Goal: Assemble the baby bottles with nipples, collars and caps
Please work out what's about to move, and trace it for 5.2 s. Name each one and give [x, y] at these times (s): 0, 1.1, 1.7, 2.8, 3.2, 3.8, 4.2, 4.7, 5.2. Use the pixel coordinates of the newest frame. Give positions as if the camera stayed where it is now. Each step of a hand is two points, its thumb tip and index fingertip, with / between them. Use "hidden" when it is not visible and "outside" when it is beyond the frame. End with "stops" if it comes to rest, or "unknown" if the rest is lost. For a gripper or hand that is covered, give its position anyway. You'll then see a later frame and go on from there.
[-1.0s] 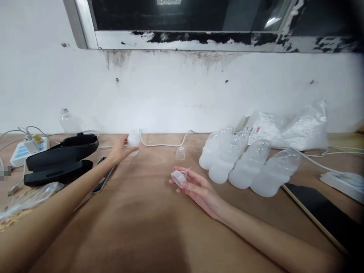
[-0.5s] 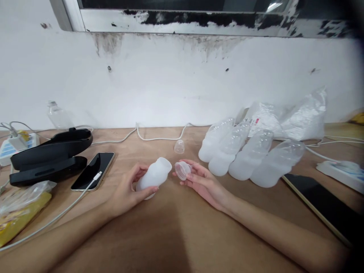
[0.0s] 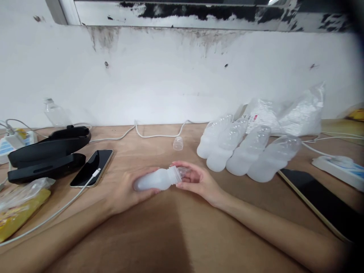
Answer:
frosted baby bottle body: [155, 180] [157, 175] [156, 173] [155, 178] [142, 161] [138, 158] [142, 160] [146, 165] [146, 168]
translucent screw collar: [176, 175] [179, 174] [179, 174] [179, 177] [163, 152] [157, 151] [159, 154] [165, 162] [167, 166]
clear silicone nipple: [183, 173] [188, 175] [188, 175] [188, 177] [171, 149] [164, 147] [166, 152] [172, 162] [175, 165]
clear dome cap: [178, 143] [178, 143] [178, 143] [178, 143] [177, 142] [179, 158] [185, 156] [182, 162] [179, 165]
left hand: [158, 189]/[160, 171] [149, 185]/[150, 164] [148, 181]/[148, 157] [151, 188]/[154, 165] [141, 168]/[139, 156] [132, 156]/[135, 155] [137, 157]/[139, 155] [142, 162]/[142, 160] [143, 166]/[144, 163]
right hand: [177, 186]/[173, 164] [177, 182]/[178, 167] [176, 184]/[178, 168] [176, 187]/[175, 170] [182, 141]/[173, 138] [184, 152]/[177, 152] [191, 151]/[186, 156] [181, 171]/[186, 157] [180, 173]/[176, 157]

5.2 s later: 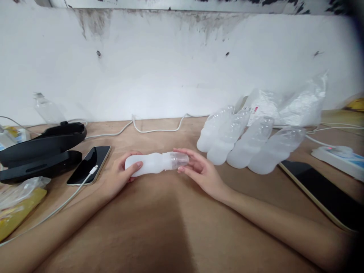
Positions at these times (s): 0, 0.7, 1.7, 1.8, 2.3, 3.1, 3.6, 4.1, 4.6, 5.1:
frosted baby bottle body: [146, 164] [150, 167] [201, 145] stops
translucent screw collar: [167, 161] [172, 165] [206, 127] [206, 127] [208, 128] stops
clear dome cap: [180, 160] [183, 163] [210, 122] [210, 122] [212, 124] stops
left hand: [142, 161]/[143, 158] [149, 166]/[147, 161] [150, 163]/[148, 160] [149, 163]/[148, 160] [149, 165]/[148, 161] [153, 220]/[162, 177] [154, 221]/[162, 179] unknown
right hand: [180, 168]/[176, 151] [179, 171]/[173, 154] [204, 128]/[205, 117] [204, 128]/[203, 116] [206, 128]/[199, 117] [176, 211]/[165, 177] unknown

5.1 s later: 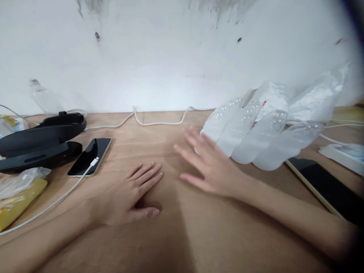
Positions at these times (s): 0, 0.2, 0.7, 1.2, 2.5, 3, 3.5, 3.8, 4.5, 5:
frosted baby bottle body: [211, 130] [205, 143] [160, 181] [133, 158] [148, 176] [147, 172] [137, 177] [131, 137] [118, 126] [116, 124]
translucent screw collar: [217, 122] [205, 139] [176, 178] [149, 152] [168, 166] [169, 164] [167, 166] [174, 143] [169, 165] [168, 166]
clear silicone nipple: hidden hidden [186, 180] [157, 148] [176, 165] [177, 160] [175, 167] [177, 141] [171, 162] [170, 164]
clear dome cap: [222, 114] [212, 131] [186, 179] [217, 137] [194, 133] stops
right hand: [183, 174]/[174, 146] [207, 125]/[205, 112] [168, 193]/[170, 171] [197, 154]/[192, 132] [155, 173]/[158, 168] [166, 177]/[154, 147] [175, 166]/[157, 170] [176, 152]/[163, 139] [170, 164]/[167, 163] [167, 167]/[165, 166]

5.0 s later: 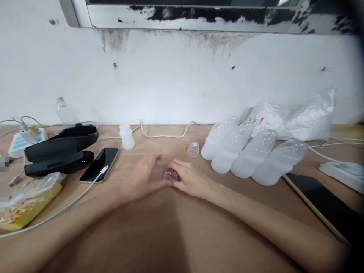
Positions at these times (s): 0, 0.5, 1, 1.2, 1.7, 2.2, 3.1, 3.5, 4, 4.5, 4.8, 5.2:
translucent screw collar: [170, 177] [167, 178] [166, 176] [165, 176] [159, 164] [155, 150] stops
clear silicone nipple: [172, 174] [170, 175] [177, 160] [181, 153] [177, 150] stops
frosted baby bottle body: [225, 157] [225, 157] [225, 157] [225, 157] [225, 157] [225, 157] [225, 157] [225, 157] [225, 157] [190, 161] [173, 193] [170, 208]
translucent screw collar: hidden hidden hidden hidden hidden hidden hidden hidden hidden hidden [180, 186] [181, 201]
clear silicone nipple: hidden hidden hidden hidden hidden hidden hidden hidden hidden hidden [189, 185] [191, 199]
clear dome cap: [243, 131] [243, 131] [243, 131] [243, 131] [243, 131] [243, 131] [243, 131] [243, 131] [242, 131] [213, 162] [192, 185] [193, 199]
left hand: [164, 175]/[161, 156] [167, 183]/[170, 170] [166, 181]/[166, 170] [166, 181]/[166, 170] [159, 168]/[159, 161] [156, 152]/[155, 146] [155, 151]/[157, 145] [155, 151]/[156, 144] [156, 152]/[157, 148] [183, 164]/[183, 143] [176, 199]/[181, 176] [177, 217]/[188, 184]
right hand: [169, 177]/[167, 177] [168, 169]/[167, 171] [175, 158]/[174, 159] [182, 148]/[180, 151] [176, 145]/[175, 146] [176, 149]/[175, 144] [176, 148]/[173, 144] [180, 144]/[175, 139] [232, 138]/[242, 128] unknown

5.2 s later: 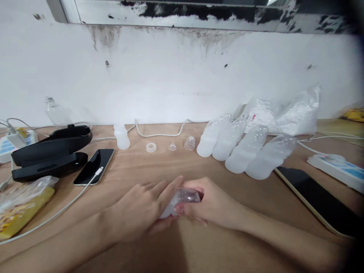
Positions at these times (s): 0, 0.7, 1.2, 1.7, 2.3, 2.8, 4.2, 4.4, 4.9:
frosted baby bottle body: [168, 207] [161, 205] [157, 197] [140, 185] [138, 176] [148, 170] [139, 185] [131, 149] [136, 141]
translucent screw collar: [178, 199] [171, 201] [169, 194] [156, 177] [150, 159] [156, 163] [177, 157] [172, 165] [169, 177]
clear silicone nipple: [188, 196] [184, 197] [181, 193] [165, 174] [156, 151] [163, 157] [181, 156] [173, 162] [171, 174]
clear dome cap: [191, 196] [188, 198] [186, 193] [198, 167] [193, 148] hidden hidden [192, 152] [192, 152]
left hand: [174, 215]/[185, 181] [173, 214]/[187, 178] [176, 210]/[169, 196] [164, 189]/[162, 176] [157, 168]/[156, 155] [165, 183]/[155, 149] [151, 176]/[155, 168] [137, 145]/[133, 140] [139, 144]/[131, 135]
right hand: [175, 211]/[181, 212] [176, 208]/[186, 213] [178, 198]/[170, 195] [192, 169]/[184, 169] [188, 154]/[196, 148] [172, 166]/[173, 146] [179, 165]/[164, 171] [179, 168]/[164, 164] [173, 182]/[167, 175]

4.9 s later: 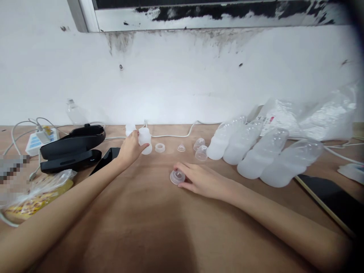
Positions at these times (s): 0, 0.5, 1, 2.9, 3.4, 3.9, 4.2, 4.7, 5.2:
translucent screw collar: [177, 177] [178, 178] [177, 176] hidden [173, 148] stops
clear silicone nipple: [179, 174] [180, 175] [180, 173] [183, 145] [180, 148] stops
capped frosted baby bottle: [222, 140] [222, 140] [222, 140] [222, 140] [222, 140] [222, 140] [222, 140] [230, 147] [186, 188]
left hand: [148, 144]/[141, 135] [149, 142]/[142, 124] [186, 185]/[183, 170] unknown
right hand: [181, 183]/[175, 175] [179, 178]/[176, 177] [181, 171]/[177, 173] [188, 149]/[187, 144] [197, 154]/[198, 149] [199, 151]/[195, 148] [197, 143]/[196, 134] [227, 140]/[227, 132] [183, 187]/[188, 193]

